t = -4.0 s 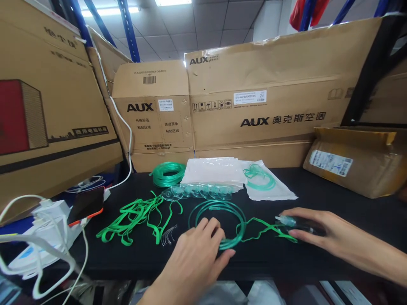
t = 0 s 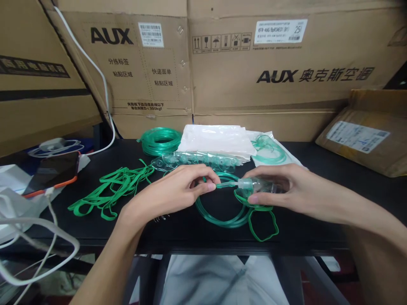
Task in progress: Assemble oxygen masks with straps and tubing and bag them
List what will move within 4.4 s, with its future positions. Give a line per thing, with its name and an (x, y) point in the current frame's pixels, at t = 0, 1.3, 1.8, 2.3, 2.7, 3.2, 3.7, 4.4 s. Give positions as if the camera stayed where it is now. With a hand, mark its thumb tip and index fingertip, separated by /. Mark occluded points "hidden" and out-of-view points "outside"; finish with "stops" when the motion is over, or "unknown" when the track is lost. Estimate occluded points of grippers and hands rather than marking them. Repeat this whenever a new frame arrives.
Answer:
clear oxygen mask with green strap: (261, 186) (250, 183) (241, 174) (247, 182) (247, 183) (249, 180) (248, 174) (243, 175)
left hand: (216, 184)/(218, 187) (221, 176)/(226, 183) (224, 177)/(224, 191) (220, 172)/(228, 179) (226, 174)/(227, 175) (223, 175)/(229, 180) (228, 174)/(232, 184) (221, 178)/(229, 185)
right hand: (249, 199)/(240, 182) (239, 192)/(238, 192) (237, 185)/(232, 165) (235, 186)/(242, 194) (240, 181)/(251, 195) (236, 182)/(234, 182) (240, 181)/(231, 172) (242, 182)/(230, 166)

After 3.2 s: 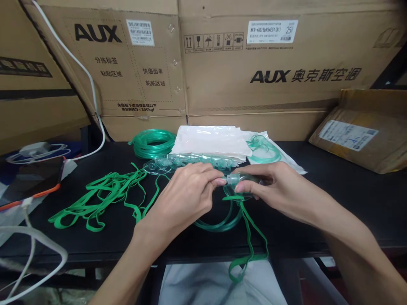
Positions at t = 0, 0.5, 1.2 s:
right hand: (232, 186)/(230, 185) (236, 185)/(226, 175) (238, 186)/(225, 169)

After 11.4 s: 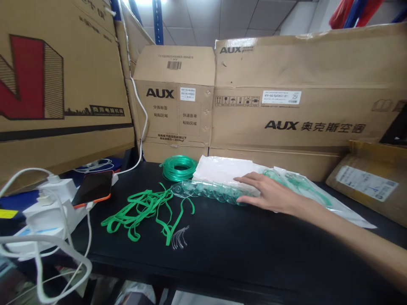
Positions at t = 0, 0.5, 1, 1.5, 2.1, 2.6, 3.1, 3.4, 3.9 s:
clear oxygen mask: (245, 196) (238, 198) (244, 222) (246, 227) (242, 221) (253, 214) (256, 212) (255, 211) (254, 208)
curved metal nose clip: hidden hidden hidden (184, 234) (207, 218) (237, 211) (239, 208) stops
right hand: (239, 199)/(233, 179) (241, 199)/(229, 183) (246, 234)/(230, 211) (247, 243)/(235, 216) (243, 229)/(233, 208) (247, 222)/(239, 205) (250, 220)/(241, 208) (249, 217)/(239, 204) (249, 215)/(240, 203)

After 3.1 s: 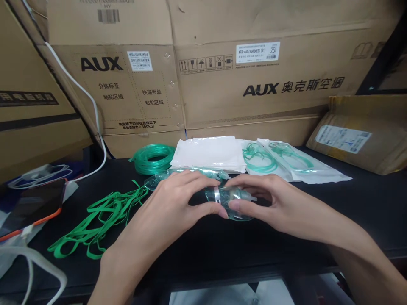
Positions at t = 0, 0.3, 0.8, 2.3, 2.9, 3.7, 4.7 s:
clear oxygen mask: (231, 202) (229, 201) (228, 198) (223, 171) (233, 174) (239, 178) (229, 174)
curved metal nose clip: (217, 195) (219, 194) (216, 193) (224, 165) (226, 161) (233, 173) (225, 170)
left hand: (226, 211)/(223, 189) (225, 211)/(223, 187) (224, 209)/(222, 185) (220, 170)/(223, 179) (220, 172)/(227, 171) (227, 177)/(229, 175) (215, 167)/(224, 184)
right hand: (230, 207)/(221, 194) (228, 204)/(217, 190) (227, 203)/(217, 189) (231, 171)/(222, 166) (234, 179)/(233, 169) (232, 186)/(234, 182) (242, 159)/(234, 179)

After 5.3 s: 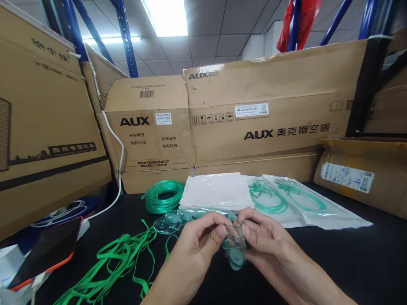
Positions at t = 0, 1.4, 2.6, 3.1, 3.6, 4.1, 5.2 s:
clear oxygen mask: (235, 241) (248, 242) (295, 220) (285, 227) (281, 228) (273, 224) (265, 222)
curved metal nose clip: (234, 229) (232, 238) (274, 215) (266, 221) (263, 221) (256, 209) (260, 205)
green elastic strap: hidden (164, 260) (249, 252) (247, 254) (243, 250) (246, 248) (235, 252)
left hand: (233, 224)/(235, 241) (168, 247)/(164, 250) (245, 266)/(247, 260) (249, 252)/(245, 246) (240, 288)/(240, 276) (247, 231)/(248, 238) (248, 220)/(245, 220)
right hand: (243, 224)/(242, 226) (245, 258)/(234, 225) (286, 226)/(270, 203) (279, 233)/(263, 210) (277, 235)/(263, 211) (266, 226)/(261, 213) (258, 235)/(257, 213)

